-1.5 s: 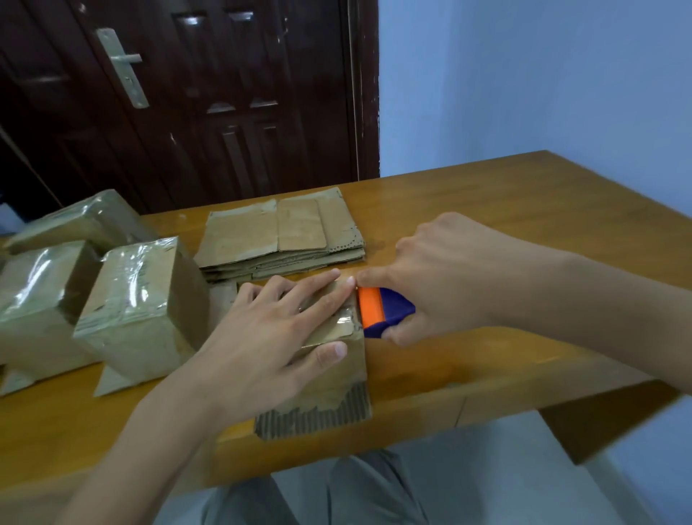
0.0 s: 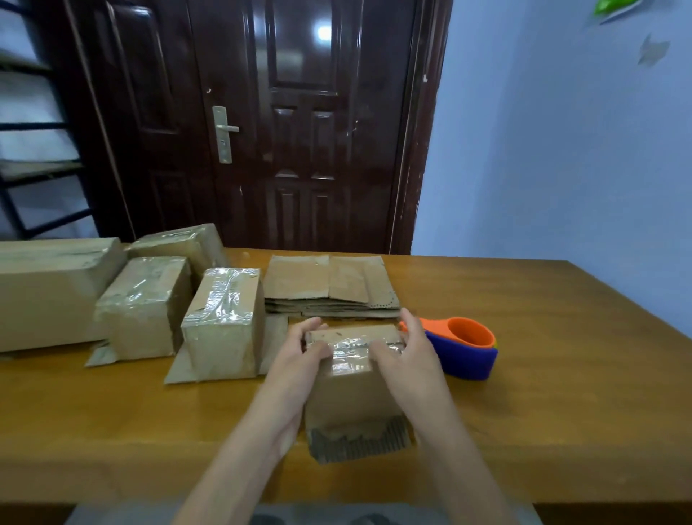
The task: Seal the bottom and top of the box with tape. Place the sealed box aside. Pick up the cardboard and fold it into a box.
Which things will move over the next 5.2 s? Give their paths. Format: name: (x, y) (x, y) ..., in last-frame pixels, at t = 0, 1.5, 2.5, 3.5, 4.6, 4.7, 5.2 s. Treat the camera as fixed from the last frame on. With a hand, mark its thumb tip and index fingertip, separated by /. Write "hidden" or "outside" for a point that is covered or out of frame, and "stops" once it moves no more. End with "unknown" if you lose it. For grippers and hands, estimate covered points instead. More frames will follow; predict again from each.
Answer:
orange and blue tape dispenser: (456, 345) (456, 345) (435, 343) (434, 348) (489, 332) (497, 331) (478, 333)
small cardboard box with black print: (354, 384) (350, 388) (365, 361) (363, 350) stops
left hand: (335, 338)/(326, 316) (316, 336)/(334, 337) (366, 362)/(360, 351) (374, 322)/(383, 315) (315, 328)/(317, 331) (316, 335)/(320, 340) (319, 341)/(326, 359)
right hand: (367, 338)/(402, 299) (408, 343)/(403, 318) (425, 351)/(432, 315) (440, 371)/(426, 306) (490, 332)/(455, 316) (494, 325)/(462, 315) (465, 312)/(454, 323)

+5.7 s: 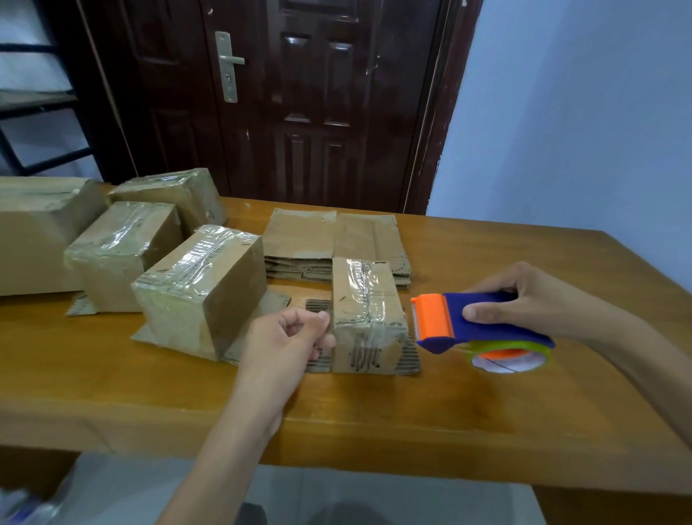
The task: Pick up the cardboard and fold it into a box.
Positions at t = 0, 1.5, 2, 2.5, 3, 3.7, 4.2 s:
orange and blue tape dispenser: (479, 326) (489, 326) (472, 319) (479, 339) (510, 338) stops
left hand: (322, 312)/(331, 326) (368, 309)/(383, 285) (378, 318)/(385, 282) (375, 311)/(383, 281) (363, 298)/(382, 275) (340, 287)/(365, 294) (337, 320)/(356, 292)
right hand: (465, 307)/(454, 315) (475, 308)/(459, 309) (433, 301)/(448, 300) (454, 329)/(472, 304) (430, 309)/(442, 274) (411, 305)/(389, 280) (402, 325)/(391, 286)

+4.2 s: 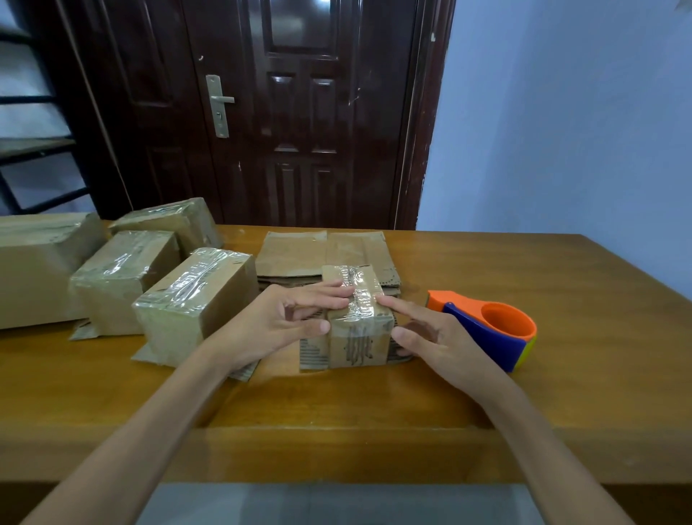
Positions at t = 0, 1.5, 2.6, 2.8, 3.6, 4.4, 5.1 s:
small cardboard box with black print: (356, 317) (356, 318) (357, 319) (357, 318) (355, 316) (302, 293) (238, 285)
medium taped cardboard box: (198, 303) (198, 303) (198, 303) (198, 303) (198, 303) (198, 303) (171, 297)
left hand: (330, 329)/(347, 301) (345, 338)/(347, 305) (355, 325)/(351, 303) (357, 322)/(352, 303) (356, 318)/(351, 299) (278, 305)/(280, 281) (188, 302)/(174, 273)
right hand: (392, 329)/(379, 293) (387, 326)/(383, 292) (374, 317)/(377, 299) (370, 319)/(376, 299) (371, 318)/(378, 303) (307, 318)/(312, 296) (248, 300)/(260, 278)

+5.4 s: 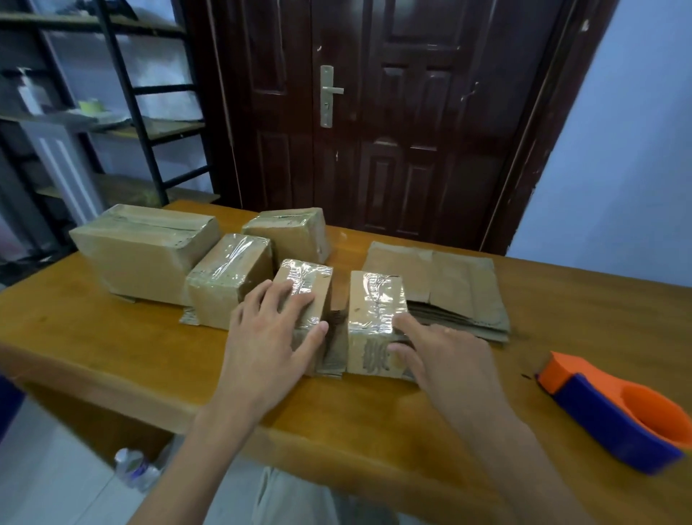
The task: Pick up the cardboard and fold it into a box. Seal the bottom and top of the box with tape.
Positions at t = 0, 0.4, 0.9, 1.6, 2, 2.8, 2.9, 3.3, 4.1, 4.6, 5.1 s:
plain foldable cardboard box: (435, 281) (435, 281) (434, 272) (496, 257) (542, 377) (557, 383) (558, 382) (559, 382) (533, 372) (526, 356) (485, 403)
left hand: (321, 320)/(308, 296) (408, 325)/(400, 301) (452, 338)/(434, 318) (489, 334)/(493, 254) (610, 452)/(579, 334) (559, 375)/(555, 312) (557, 372)/(552, 309) (585, 366)/(550, 280) (544, 359)/(527, 333) (572, 425)/(547, 358) (578, 443)/(570, 404)
right hand: (387, 350)/(400, 334) (428, 305)/(430, 283) (416, 294)/(422, 280) (555, 209)/(540, 223) (605, 340)/(593, 360) (580, 357)/(578, 312) (557, 349)/(549, 261) (553, 355)/(526, 284) (545, 332)/(538, 284) (547, 337)/(560, 294) (613, 382)/(639, 385)

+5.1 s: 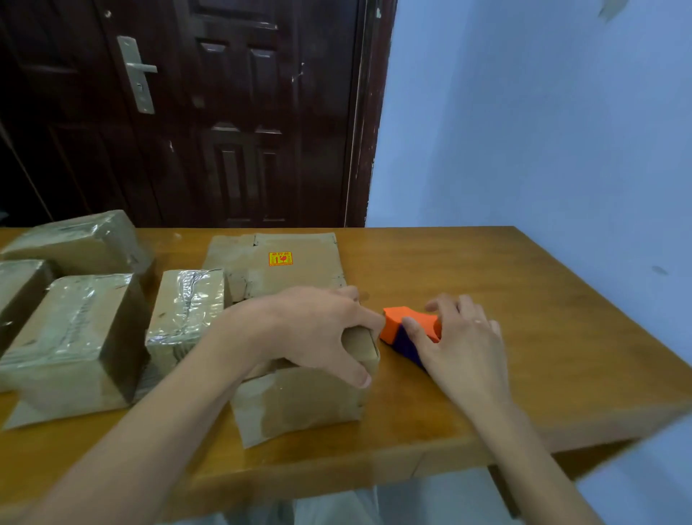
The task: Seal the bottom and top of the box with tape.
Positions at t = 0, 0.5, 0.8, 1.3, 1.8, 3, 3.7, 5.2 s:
orange and blue tape dispenser: (416, 333) (426, 323) (412, 347) (405, 352) (408, 357) (391, 344) (392, 340) (396, 342)
plain foldable cardboard box: (306, 373) (304, 372) (307, 376) (320, 364) (295, 360) (305, 363) stops
left hand: (376, 380)/(369, 348) (370, 386)/(384, 345) (372, 400)/(383, 339) (402, 372)/(355, 330) (379, 354)/(357, 328) (367, 387)/(360, 311) (362, 390)/(370, 332) (336, 413)/(359, 329)
right hand: (408, 318)/(429, 313) (433, 309)/(410, 303) (407, 324)/(379, 329) (403, 316)/(390, 354) (408, 319)/(393, 351) (393, 310)/(397, 343) (395, 311)/(401, 344) (392, 316)/(384, 350)

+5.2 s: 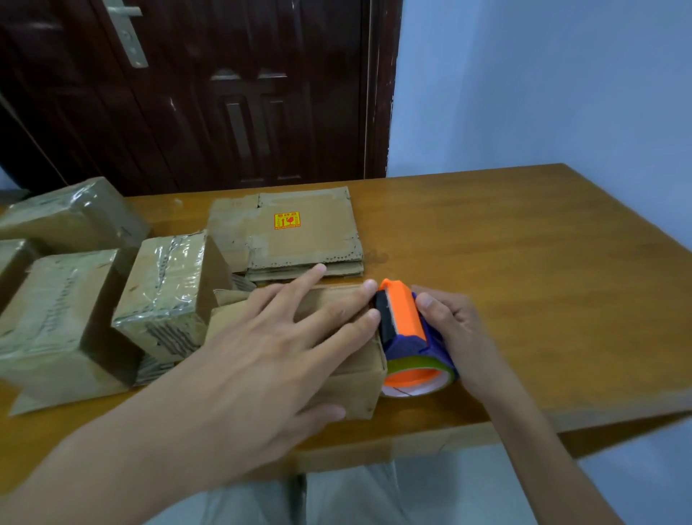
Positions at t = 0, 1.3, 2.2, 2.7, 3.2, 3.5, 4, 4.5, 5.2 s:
orange and blue tape dispenser: (413, 339) (455, 288) (392, 309) (438, 310) (459, 304) (463, 305) (450, 320) (472, 329) (483, 339)
plain foldable cardboard box: (308, 352) (358, 339) (313, 372) (326, 366) (329, 359) (332, 358) (332, 360) (346, 363) (347, 368)
left hand: (344, 409)/(370, 308) (316, 332)/(310, 269) (273, 354)/(275, 297) (290, 369)/(286, 311) (293, 365)/(283, 299) (295, 365)/(287, 301) (299, 373)/(296, 311) (417, 386)/(411, 287) (405, 376)/(391, 297)
right hand: (411, 289)/(405, 326) (454, 301)/(402, 227) (379, 326)/(338, 255) (419, 327)/(382, 258) (454, 327)/(411, 262) (456, 322)/(419, 266) (454, 344)/(410, 279) (474, 349)/(436, 285) (487, 367)/(458, 308)

